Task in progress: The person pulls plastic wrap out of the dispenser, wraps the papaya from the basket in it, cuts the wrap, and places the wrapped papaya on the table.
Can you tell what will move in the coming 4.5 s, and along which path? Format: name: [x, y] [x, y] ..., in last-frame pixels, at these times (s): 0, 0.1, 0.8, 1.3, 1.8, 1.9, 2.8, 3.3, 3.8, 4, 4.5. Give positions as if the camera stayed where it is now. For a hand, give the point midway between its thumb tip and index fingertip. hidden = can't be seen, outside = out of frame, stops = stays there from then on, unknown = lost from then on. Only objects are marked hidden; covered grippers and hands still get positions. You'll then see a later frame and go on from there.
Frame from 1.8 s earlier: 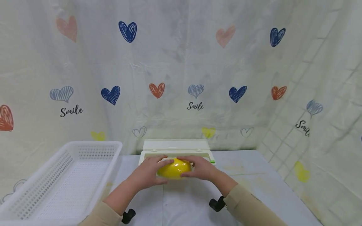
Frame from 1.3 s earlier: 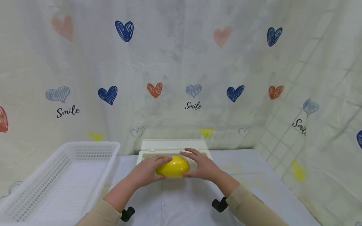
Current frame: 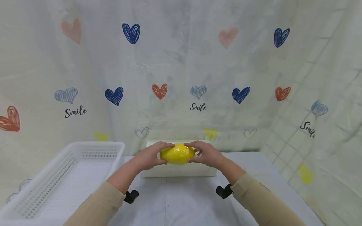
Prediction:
yellow papaya: [177, 154] [177, 152] [179, 141] [179, 134] [179, 130] [179, 129] [180, 163] [178, 180] [178, 179] [178, 178] [179, 175]
clear plastic wrap sheet: [178, 154] [177, 153] [179, 146] [179, 141] [179, 139] [179, 138] [180, 162] [179, 174] [179, 173] stops
left hand: [176, 155] [176, 153] [178, 142] [177, 135] [178, 130] [178, 129] [179, 164] [177, 181] [176, 177] [176, 176] [172, 168]
right hand: [190, 153] [190, 151] [191, 140] [191, 133] [192, 128] [192, 127] [194, 161] [192, 175] [190, 181] [190, 180] [189, 176]

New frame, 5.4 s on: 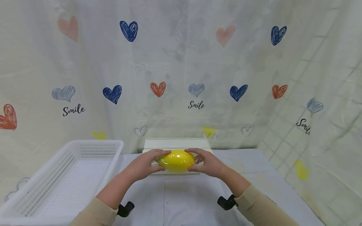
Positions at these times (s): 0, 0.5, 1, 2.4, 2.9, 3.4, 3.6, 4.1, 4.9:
yellow papaya: [177, 161] [177, 147] [177, 138] [178, 184] [176, 185] [176, 184] [177, 184] [176, 186] [180, 186]
clear plastic wrap sheet: [178, 160] [177, 151] [177, 145] [179, 181] [179, 179] [179, 178] [179, 178] [179, 181] [200, 180]
left hand: [173, 162] [173, 147] [173, 138] [173, 185] [172, 186] [171, 184] [171, 185] [171, 185] [194, 163]
right hand: [190, 161] [190, 146] [191, 137] [191, 185] [189, 185] [189, 184] [190, 184] [191, 184] [216, 161]

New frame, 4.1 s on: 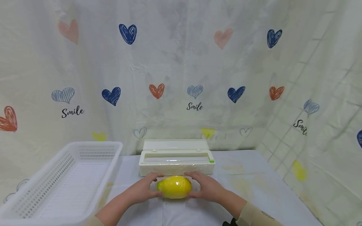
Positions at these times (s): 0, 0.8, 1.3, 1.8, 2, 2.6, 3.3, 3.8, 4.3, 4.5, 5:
clear plastic wrap sheet: [176, 180] [198, 178] stops
left hand: [169, 186] [192, 164] [209, 163] [217, 164] [217, 165] [215, 164] [200, 164] [184, 164] [170, 165] [163, 165] [148, 165]
right hand: [190, 185] [215, 162] stops

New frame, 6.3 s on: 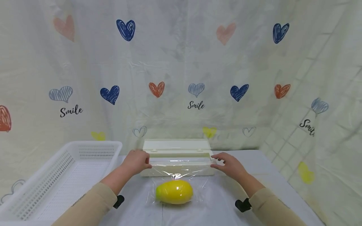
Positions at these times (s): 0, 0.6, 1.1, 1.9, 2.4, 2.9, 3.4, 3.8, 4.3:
clear plastic wrap sheet: [178, 183] [177, 185] [177, 189] [177, 195] stops
left hand: [153, 168] [155, 168] [154, 174] [152, 189] [151, 198] [153, 197] [154, 190] [151, 189] [164, 187]
right hand: [216, 163] [212, 167] [215, 172] [219, 188] [217, 199] [214, 200] [212, 193] [214, 189] [195, 190]

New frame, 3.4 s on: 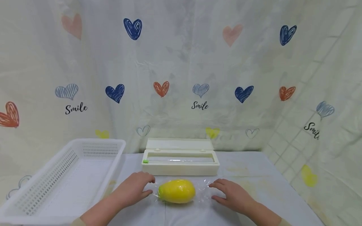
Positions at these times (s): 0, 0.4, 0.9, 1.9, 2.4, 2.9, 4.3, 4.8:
yellow papaya: [177, 191] [177, 191] [177, 193] [177, 197] [175, 202] [174, 201] [179, 206] [181, 204]
clear plastic wrap sheet: [181, 191] [181, 191] [180, 193] [177, 197] [175, 202] [174, 201] [179, 203] [180, 204]
left hand: [157, 189] [154, 188] [167, 186] [174, 201] [169, 195] [173, 189] [175, 203] [173, 204]
right hand: [215, 194] [217, 190] [199, 190] [189, 198] [188, 198] [192, 197] [191, 195] [194, 195]

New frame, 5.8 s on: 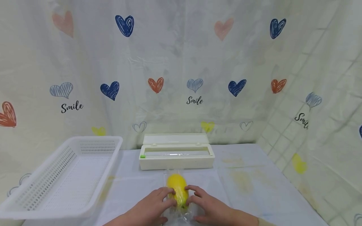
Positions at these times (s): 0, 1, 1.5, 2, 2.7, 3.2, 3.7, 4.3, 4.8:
left hand: [177, 216] [184, 206] [184, 203] [182, 194] [181, 192] [184, 193] [182, 193] [180, 194] [177, 191]
right hand: [194, 215] [193, 198] [191, 197] [190, 195] [188, 194] [189, 196] [191, 194] [192, 197] [192, 188]

